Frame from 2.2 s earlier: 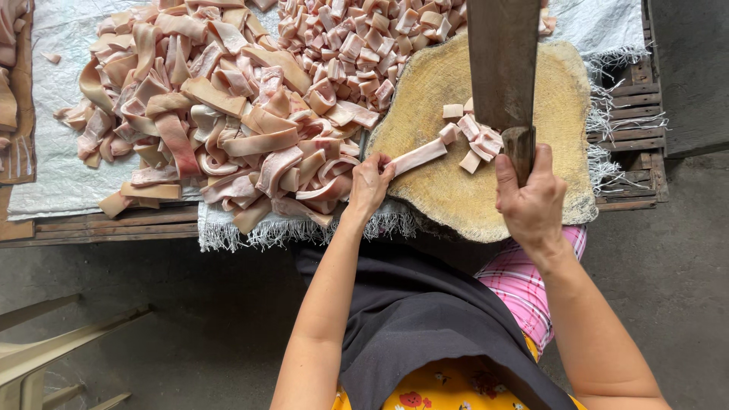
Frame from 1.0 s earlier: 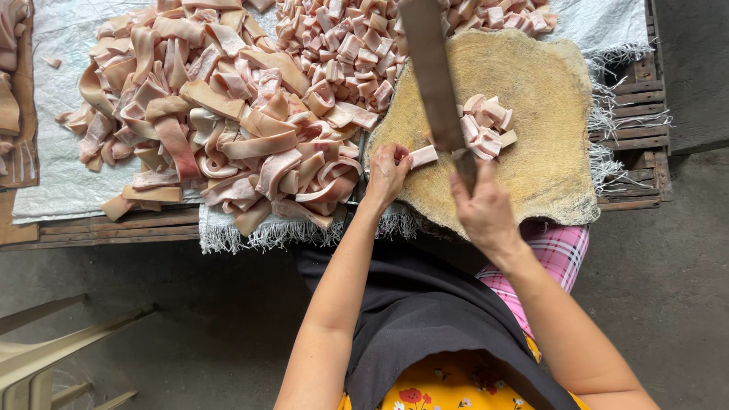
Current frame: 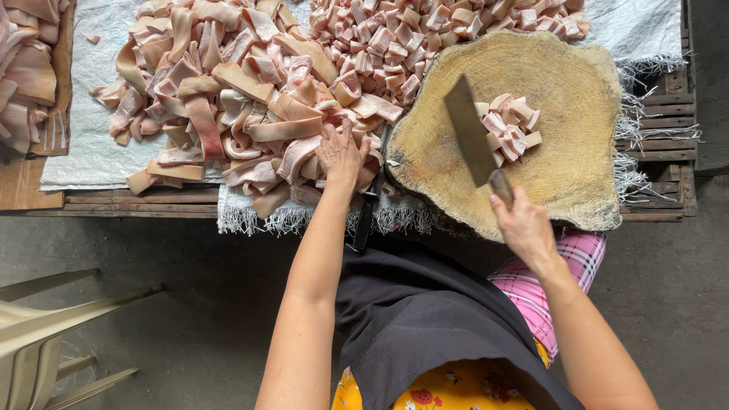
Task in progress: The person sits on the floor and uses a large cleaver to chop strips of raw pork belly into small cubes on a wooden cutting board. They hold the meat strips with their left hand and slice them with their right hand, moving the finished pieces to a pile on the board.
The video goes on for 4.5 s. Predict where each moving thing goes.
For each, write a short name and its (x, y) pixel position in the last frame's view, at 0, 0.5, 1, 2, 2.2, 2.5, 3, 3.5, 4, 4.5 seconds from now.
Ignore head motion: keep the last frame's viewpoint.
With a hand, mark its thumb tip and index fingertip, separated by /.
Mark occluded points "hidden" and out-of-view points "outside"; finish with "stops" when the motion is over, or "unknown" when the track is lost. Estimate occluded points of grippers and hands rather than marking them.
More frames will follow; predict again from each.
large cleaver: (473, 137) (506, 131) (501, 131) (498, 92) (520, 73) (477, 108) (459, 115) (454, 121) (450, 127) (445, 133)
pork belly strip: hidden hidden (338, 125) (434, 151) (433, 153) (425, 156) (421, 156) (423, 158) (427, 162) (430, 164)
small pile of pork cubes: (507, 126) (537, 117) stops
left hand: (365, 142)/(344, 121) (313, 112)/(314, 110) (341, 134)/(326, 120) (400, 161)/(392, 156) (398, 160)/(391, 154) (396, 161)/(389, 156) (399, 162)/(393, 157) (407, 160)/(400, 157) (417, 162)/(412, 158) (426, 160)/(420, 158)
right hand: (494, 197)/(507, 196) (515, 188)/(530, 196) (508, 193)/(530, 194) (513, 172)/(527, 170) (516, 153)/(529, 152) (497, 174)/(509, 172) (482, 176)/(495, 173) (474, 180)/(489, 178) (470, 189)/(483, 186) (463, 192)/(483, 187)

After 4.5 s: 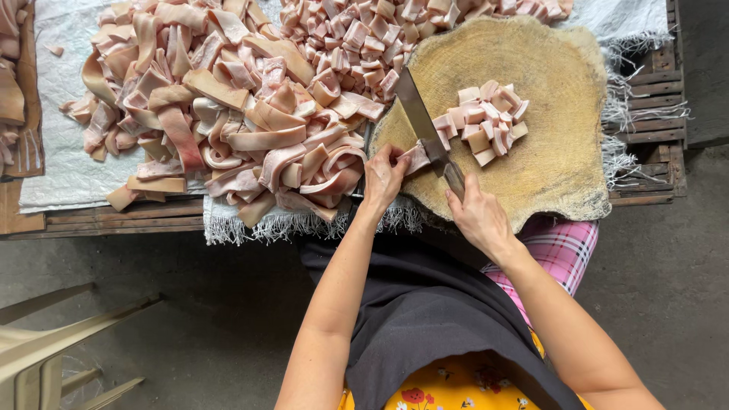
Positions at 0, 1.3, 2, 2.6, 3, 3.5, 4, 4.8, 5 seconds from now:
large cleaver: (424, 128) (412, 146) (474, 124) (473, 124) (475, 75) (468, 77) (458, 101) (461, 72) (426, 132)
pork belly strip: hidden (339, 178) (414, 156) (428, 156) (409, 157) stops
left hand: (407, 156)/(401, 154) (343, 189)/(332, 170) (404, 178)/(404, 140) (400, 158)/(392, 156) (380, 166)/(372, 161) (386, 165)/(379, 162) (391, 165)/(385, 163) (401, 160)/(394, 159) (399, 158)/(392, 156)
right hand: (447, 187)/(466, 180) (441, 202)/(455, 192) (492, 186)/(513, 184) (490, 187)/(511, 181) (487, 169)/(501, 160) (488, 168)/(497, 167) (481, 178)/(492, 173) (467, 177)/(478, 172) (459, 195)/(472, 192)

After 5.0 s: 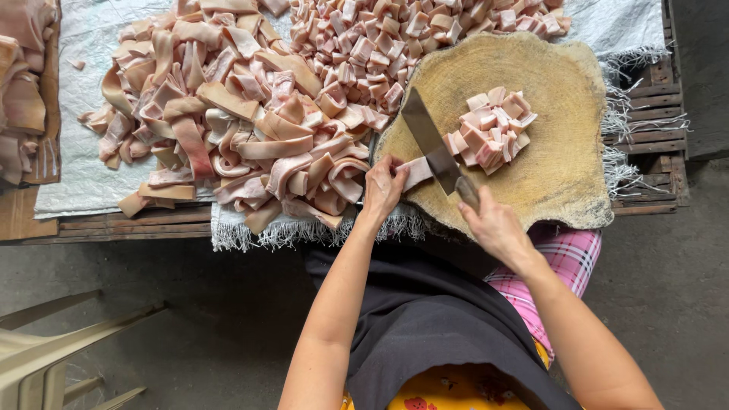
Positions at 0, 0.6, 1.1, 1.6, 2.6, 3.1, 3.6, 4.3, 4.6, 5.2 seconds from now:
large cleaver: (432, 143) (426, 127) (463, 139) (454, 91) (434, 126) (499, 124) (499, 125) (455, 99) (427, 142) (493, 98)
pork belly strip: (415, 172) (422, 168) (420, 173) (422, 158) (422, 158) hidden hidden hidden hidden hidden
pork belly strip: hidden hidden hidden hidden (347, 171) (348, 170) (422, 154) (399, 180) (393, 181) (408, 169)
small pile of pork cubes: (493, 129) (493, 129) (493, 129) (493, 129) (493, 129) (477, 145) (499, 131) stops
left hand: (405, 168)/(398, 166) (412, 167)/(408, 165) (403, 173)/(428, 154) (416, 170)/(406, 143) (336, 184)/(331, 185) (339, 169)/(348, 171) (384, 165)/(392, 169) (369, 185)/(375, 193) (367, 185)/(373, 190) (380, 169)/(386, 172)
right hand: (463, 205)/(476, 202) (449, 194)/(468, 191) (481, 200)/(496, 194) (464, 188)/(481, 183) (460, 201)/(470, 199) (511, 190)/(526, 193) (504, 193)/(523, 195) (472, 206)/(491, 196) (457, 203)/(476, 195) (510, 180)/(526, 170)

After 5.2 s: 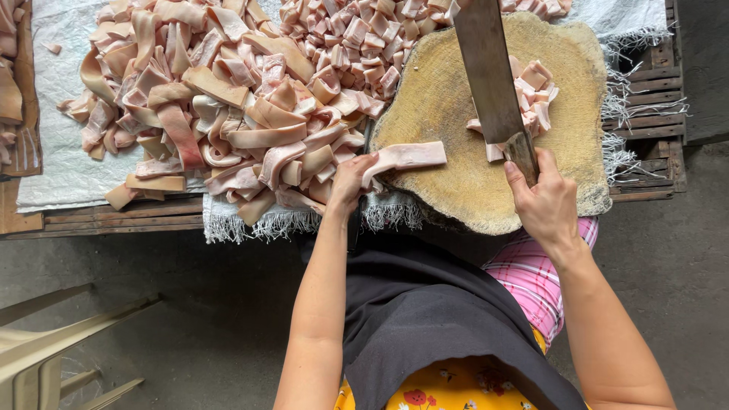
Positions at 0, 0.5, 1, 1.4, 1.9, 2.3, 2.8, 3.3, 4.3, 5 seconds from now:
large cleaver: (491, 80) (429, 122) (422, 126) (457, 69) (426, 77) (425, 124) (495, 86) (431, 121) (418, 99) (409, 133)
left hand: (375, 157)/(381, 160) (378, 164)/(383, 169) (387, 162)/(391, 167) (396, 163)/(393, 165) (386, 164)/(382, 164) (391, 163)/(388, 162) (401, 150)/(392, 146) (387, 156)/(380, 151) (400, 156)/(395, 151) (403, 154)/(395, 144)
right hand: (509, 164)/(524, 154) (454, 183)/(471, 178) (449, 186)/(468, 181) (474, 170)/(490, 162) (454, 183)/(471, 167) (459, 179)/(473, 177) (506, 169)/(521, 163) (457, 182)/(472, 174) (441, 179)/(461, 173) (440, 193)/(458, 182)

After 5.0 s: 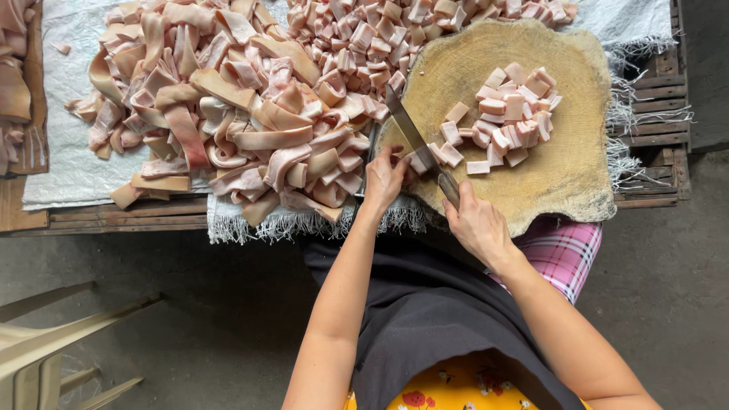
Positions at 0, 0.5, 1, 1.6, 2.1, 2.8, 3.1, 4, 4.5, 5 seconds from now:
large cleaver: (413, 137) (445, 108) (483, 132) (485, 128) (480, 131) (457, 80) (459, 113) (504, 62) (432, 122) (432, 102)
pork belly strip: hidden hidden (337, 131) (310, 120) (417, 131) (405, 166) (401, 168) (399, 157) (393, 165) (406, 168)
left hand: (407, 157)/(399, 146) (317, 156)/(314, 145) (357, 142)/(356, 138) (312, 117)/(307, 110) (381, 135)/(358, 114) (373, 178)/(364, 173) (372, 177)/(365, 172) (370, 173)/(366, 163) (364, 173)/(361, 164) (383, 178)/(378, 170)
right hand: (444, 196)/(463, 186) (468, 190)/(479, 183) (505, 190)/(522, 189) (505, 194)/(525, 192) (498, 196)/(516, 192) (472, 175)/(488, 171) (479, 175)/(492, 176) (502, 154)/(517, 151) (461, 178)/(476, 175) (470, 182)/(486, 164)

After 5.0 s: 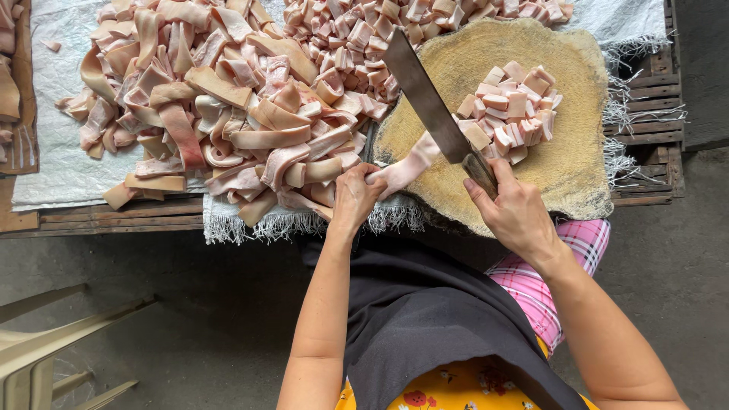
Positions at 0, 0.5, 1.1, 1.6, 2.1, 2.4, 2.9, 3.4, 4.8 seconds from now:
large cleaver: (431, 102) (426, 133) (494, 73) (478, 76) (458, 96) (420, 135) (511, 68) (461, 89) (430, 116)
pork belly strip: (404, 169) (400, 177) (414, 165) (408, 165) (407, 166) (409, 165) (420, 160) (417, 161) (423, 168)
left hand: (382, 179)/(376, 171) (374, 186)/(367, 181) (386, 171)/(383, 166) (387, 170)/(383, 165) (391, 167)/(389, 164) (394, 166)/(392, 163) (405, 160)/(401, 159) (407, 158)/(402, 157) (423, 166)/(418, 160)
right hand: (469, 182)/(485, 165) (452, 199)/(467, 192) (497, 173)/(513, 168) (495, 166)/(507, 166) (482, 172)/(495, 172) (450, 190)/(468, 186) (503, 159)/(518, 157) (481, 176)/(492, 173) (457, 167)/(463, 171)

